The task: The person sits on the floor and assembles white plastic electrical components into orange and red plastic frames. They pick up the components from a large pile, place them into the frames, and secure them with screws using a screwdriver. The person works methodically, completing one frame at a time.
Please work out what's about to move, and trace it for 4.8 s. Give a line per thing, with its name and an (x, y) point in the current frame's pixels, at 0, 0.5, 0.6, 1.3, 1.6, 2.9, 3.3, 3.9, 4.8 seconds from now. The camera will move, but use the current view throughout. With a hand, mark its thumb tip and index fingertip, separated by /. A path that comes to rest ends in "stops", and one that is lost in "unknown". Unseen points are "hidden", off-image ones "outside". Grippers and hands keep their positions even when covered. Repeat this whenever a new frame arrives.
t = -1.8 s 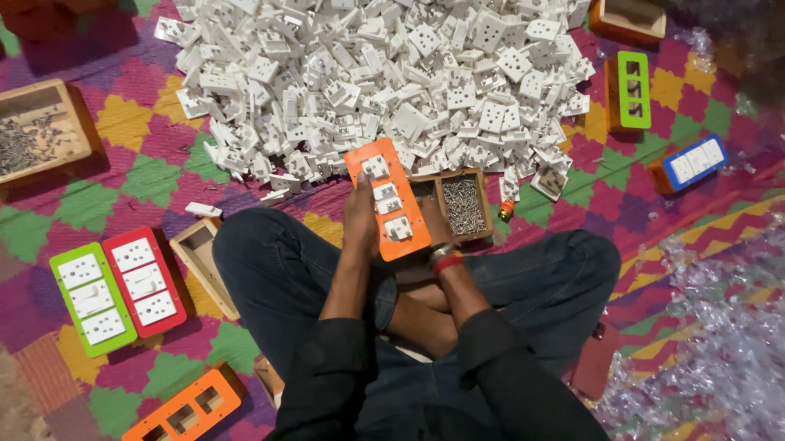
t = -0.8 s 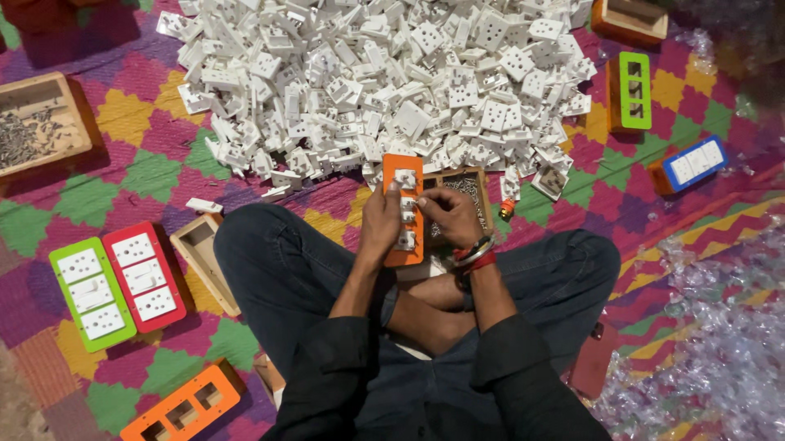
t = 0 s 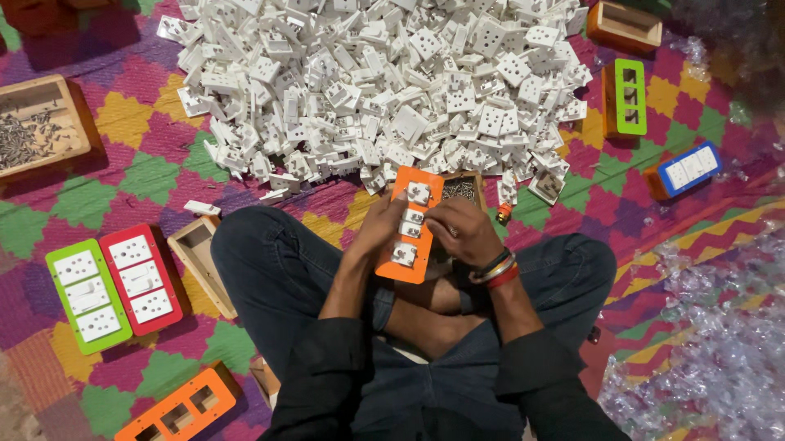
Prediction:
orange faceplate with two sockets and a switch: (410, 224) (405, 215) (406, 216) (405, 216) (408, 225) (401, 211) (403, 212) (405, 216) (395, 209)
left hand: (402, 195)/(417, 197) (397, 188)/(401, 187) (398, 188)/(401, 187) (392, 190)/(406, 190) (404, 196)/(413, 200) (391, 183)/(399, 186) (396, 184)/(400, 189) (395, 189)/(408, 192) (374, 188)/(391, 192)
right hand: (430, 219)/(432, 212) (426, 208)/(423, 207) (426, 208)/(423, 208) (423, 214)/(421, 204) (424, 226)/(429, 214) (425, 206)/(424, 202) (421, 203)/(418, 204) (421, 214)/(422, 205) (426, 195)/(428, 185)

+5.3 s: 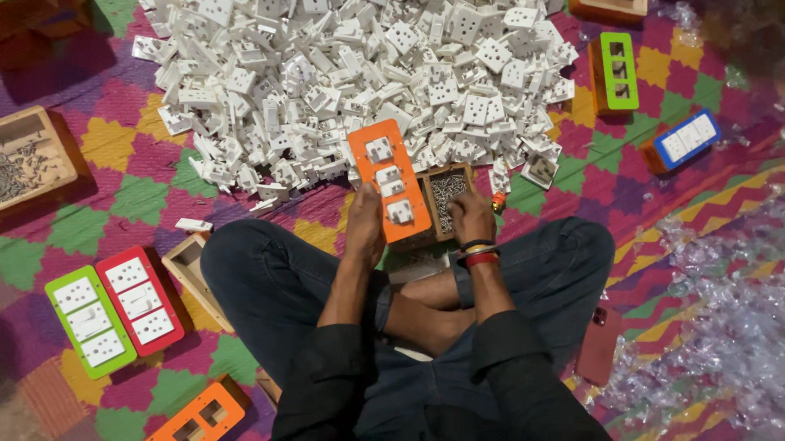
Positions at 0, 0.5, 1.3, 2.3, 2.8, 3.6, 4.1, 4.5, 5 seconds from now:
orange faceplate with two sockets and a switch: (389, 180) (399, 192) (402, 194) (406, 195) (389, 185) (396, 192) (411, 198) (405, 199) (417, 219)
left hand: (372, 187)/(384, 181) (376, 189)/(396, 188) (379, 187)/(391, 206) (386, 192)/(402, 199) (364, 184)/(381, 173) (381, 186)/(384, 175) (397, 193)/(397, 179) (388, 191)/(396, 184) (403, 205)/(419, 206)
right hand: (454, 202)/(454, 198) (437, 200)/(435, 191) (430, 203)/(421, 200) (431, 204)/(422, 203) (395, 215)/(396, 208) (416, 201)/(413, 198) (421, 207)/(420, 203) (416, 210)/(417, 201) (420, 233)/(430, 215)

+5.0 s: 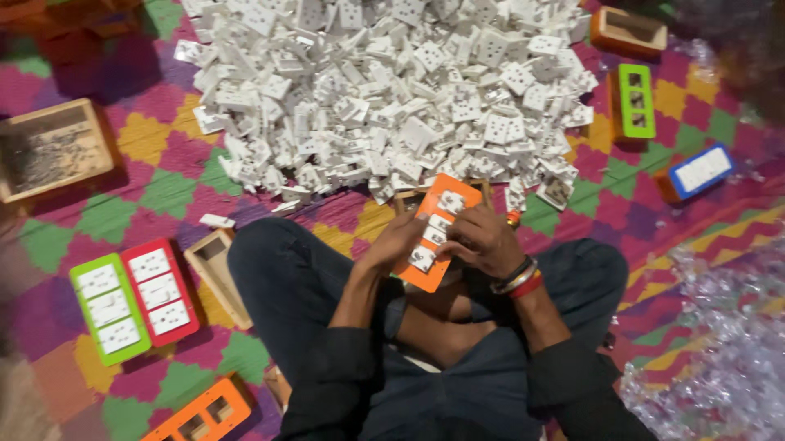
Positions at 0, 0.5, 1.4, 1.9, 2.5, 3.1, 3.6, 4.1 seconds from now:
orange faceplate with two sockets and a switch: (437, 230) (407, 213) (418, 187) (415, 187) (410, 185) (390, 178) (394, 187) (413, 190)
left hand: (422, 216)/(437, 219) (391, 209)/(403, 200) (412, 205)/(414, 191) (408, 204)/(414, 188) (403, 203)/(411, 196) (387, 195)/(399, 199) (391, 198)/(398, 197) (406, 202)/(404, 205)
right hand: (441, 244)/(451, 227) (440, 200)/(438, 191) (465, 220)/(466, 213) (454, 216)/(450, 211) (452, 220)/(441, 218) (422, 225)/(416, 213) (436, 221)/(437, 214) (428, 219)/(425, 218)

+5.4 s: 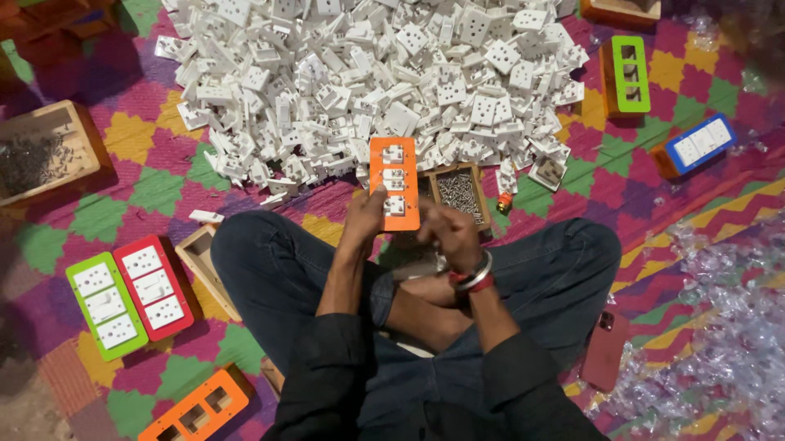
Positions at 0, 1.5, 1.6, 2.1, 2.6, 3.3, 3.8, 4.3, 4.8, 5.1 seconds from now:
orange faceplate with two sockets and a switch: (394, 183) (405, 186) (397, 182) (428, 202) (47, 155) (231, 259) (141, 252) (104, 260) (116, 257) (116, 257)
wooden switch box with orange sides: (207, 269) (207, 269) (207, 269) (207, 269) (207, 269) (236, 281) (145, 264) (122, 272) (134, 273) (134, 273)
left hand: (383, 189)/(396, 191) (391, 193)/(403, 197) (391, 190)/(398, 200) (410, 200)/(385, 156) (129, 170)/outside (245, 232)/(196, 231) (166, 239)/(124, 195) (142, 274)/(160, 221) (185, 303)/(179, 255) outside/(186, 388)
right hand: (423, 219)/(414, 204) (439, 217)/(429, 220) (450, 210)/(437, 217) (433, 230)/(437, 191) (460, 207)/(468, 182) (426, 231)/(425, 214) stops

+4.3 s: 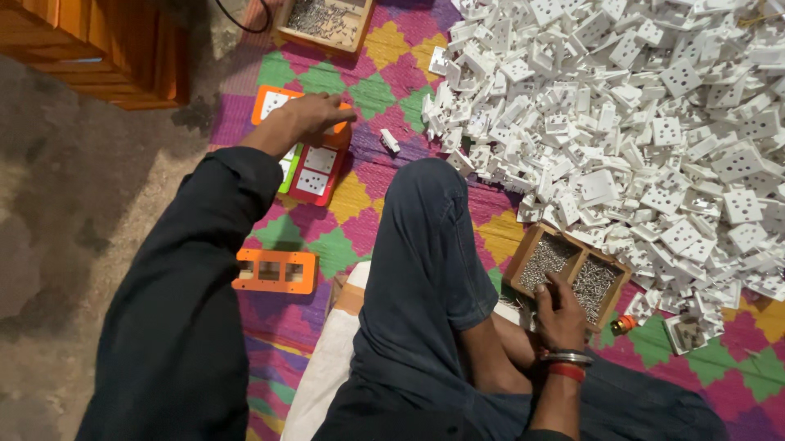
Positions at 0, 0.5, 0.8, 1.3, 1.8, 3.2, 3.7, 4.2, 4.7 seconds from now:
orange faceplate with three cutouts: (270, 271) (270, 271) (274, 274) (242, 256) (257, 260) (234, 263) (599, 192) (602, 235) (597, 227)
wooden switch box with orange sides: (273, 283) (273, 283) (279, 281) (264, 259) (266, 277) (277, 271) stops
white socket module: hidden hidden hidden hidden hidden hidden (601, 256) (579, 263) (571, 255)
left hand: (316, 146)/(359, 119) (325, 190)/(354, 154) (242, 306)/(273, 248) (253, 292)/(235, 271) (281, 274)/(237, 240) (245, 273)/(242, 266) (544, 224)/(551, 205) (580, 251)/(586, 232) (565, 261)/(572, 231)
right hand: (542, 288)/(549, 273) (546, 289)/(554, 275) (545, 291)/(553, 277) (541, 291)/(547, 279) (540, 293)/(547, 279) (463, 168)/(466, 160) (609, 269)/(622, 261) (592, 272)/(597, 261) (599, 284)/(608, 276)

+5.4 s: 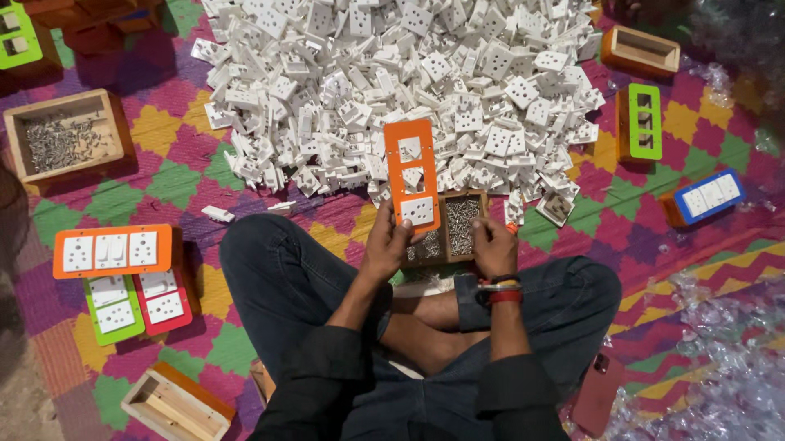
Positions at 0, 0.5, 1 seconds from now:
orange faceplate with three cutouts: (412, 176) (435, 193) (434, 201)
white socket module: (417, 212) (430, 223) (430, 232)
left hand: (409, 221)/(405, 197) (419, 232)/(418, 205) (418, 234)/(423, 219)
right hand: (474, 222)/(473, 220) (425, 232)/(425, 227) (439, 237)/(446, 217)

